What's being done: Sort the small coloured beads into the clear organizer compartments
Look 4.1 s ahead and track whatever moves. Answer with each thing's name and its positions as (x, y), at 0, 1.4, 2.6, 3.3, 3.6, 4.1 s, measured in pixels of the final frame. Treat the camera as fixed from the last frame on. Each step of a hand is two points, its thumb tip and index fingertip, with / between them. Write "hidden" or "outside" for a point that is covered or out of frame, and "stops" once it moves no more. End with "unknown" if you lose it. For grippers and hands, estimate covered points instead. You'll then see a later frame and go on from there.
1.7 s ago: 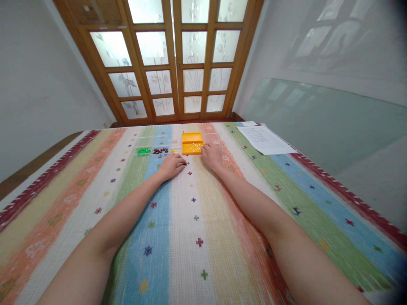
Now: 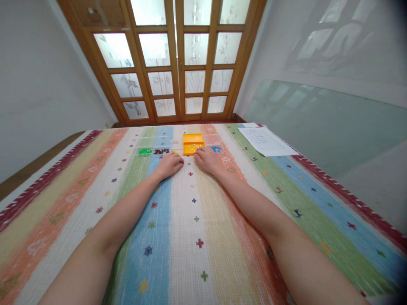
left hand: (182, 165)/(184, 165) (170, 154)/(172, 153) (184, 162)/(186, 154) (183, 161)/(185, 153) (178, 157)/(179, 147) (174, 155)/(178, 146)
right hand: (196, 155)/(195, 156) (215, 142)/(213, 142) unknown

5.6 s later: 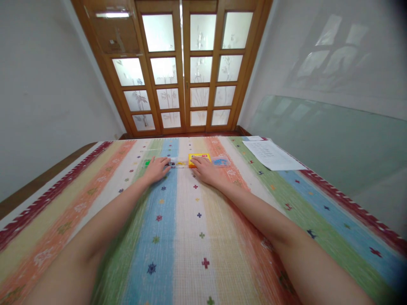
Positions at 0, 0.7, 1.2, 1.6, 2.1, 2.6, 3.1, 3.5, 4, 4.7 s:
yellow plastic case: (200, 159) (200, 160) (200, 160) (200, 160) (205, 159) (226, 157) (231, 157) stops
clear box of green beads: (147, 163) (147, 163) (151, 163) (150, 163) (157, 162) (179, 160) (184, 159) stops
clear box of dark red beads: (169, 163) (169, 163) (167, 163) (167, 163) (173, 162) (196, 160) (202, 159) stops
small clear box of yellow beads: (181, 164) (181, 163) (181, 163) (181, 162) (187, 162) (209, 158) (214, 158) stops
clear box for blue beads: (221, 161) (221, 161) (221, 161) (221, 161) (226, 160) (248, 158) stops
left hand: (170, 167)/(172, 160) (170, 172)/(171, 162) (158, 159)/(157, 152) (161, 172)/(159, 162) (169, 169)/(166, 160) (192, 167)/(189, 157) (199, 165)/(194, 154) (188, 183)/(188, 170) (189, 191)/(187, 174) (189, 191)/(188, 175)
right hand: (194, 169)/(190, 162) (181, 169)/(181, 164) (185, 168)/(181, 166) (203, 167)/(200, 161) (214, 168)/(213, 161) (236, 165)/(235, 158) (238, 165)/(237, 155) (203, 182)/(201, 169) (190, 192)/(192, 176) (191, 191)/(193, 175)

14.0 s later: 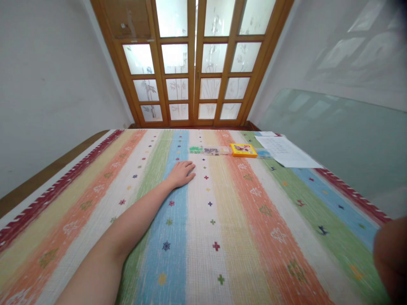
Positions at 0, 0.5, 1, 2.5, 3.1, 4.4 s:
yellow plastic case: (244, 150) (244, 150) (244, 150) (239, 149) (198, 154) (195, 151)
clear box of green beads: (196, 150) (196, 150) (196, 150) (195, 149) (152, 154) (145, 154)
clear box of dark red beads: (211, 151) (211, 151) (211, 151) (209, 150) (166, 155) (161, 154)
small clear box of yellow beads: (225, 151) (225, 151) (225, 151) (223, 150) (180, 155) hidden
clear box for blue beads: (263, 153) (263, 153) (263, 153) (258, 151) (217, 153) (211, 155)
left hand: (195, 174)/(196, 166) (195, 174)/(196, 166) (194, 174)/(196, 166) (195, 158)/(194, 148) (155, 157)/(153, 152) (187, 157)/(192, 150)

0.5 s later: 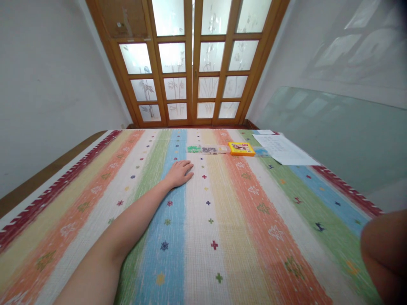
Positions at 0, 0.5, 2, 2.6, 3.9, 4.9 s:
yellow plastic case: (242, 149) (242, 149) (237, 148) (196, 153) (193, 151) (190, 149)
clear box of green beads: (194, 149) (194, 149) (192, 148) (150, 155) (142, 155) (142, 155)
clear box of dark red beads: (209, 150) (209, 150) (206, 149) (164, 156) (158, 154) (158, 154)
small clear box of yellow beads: (223, 150) (223, 150) (220, 149) (178, 154) hidden (171, 149)
clear box for blue beads: (261, 152) (261, 152) (255, 149) (215, 152) (209, 154) (189, 167)
left hand: (193, 174)/(194, 166) (192, 173)/(194, 166) (193, 157)/(192, 147) (153, 158)/(151, 152) (185, 156)/(190, 150) (192, 173)/(193, 158)

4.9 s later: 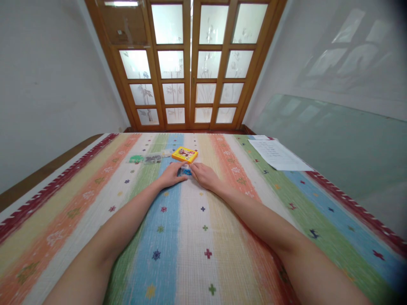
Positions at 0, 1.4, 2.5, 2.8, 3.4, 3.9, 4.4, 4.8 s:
clear box for blue beads: (184, 171) (189, 168) (186, 163) (187, 163) (187, 166) (188, 166) (205, 161) (212, 160)
left hand: (187, 178)/(188, 163) (186, 176)/(191, 166) (184, 171)/(187, 162) (189, 171)/(189, 159) (189, 167)/(190, 162) (189, 167)/(190, 163) (173, 162)/(175, 160) (173, 165)/(174, 160)
right hand: (191, 173)/(189, 169) (194, 169)/(189, 159) (197, 168)/(192, 158) (194, 170)/(191, 155) (190, 174)/(191, 156) (190, 174)/(189, 158) (209, 164)/(208, 157) (183, 162)/(186, 151)

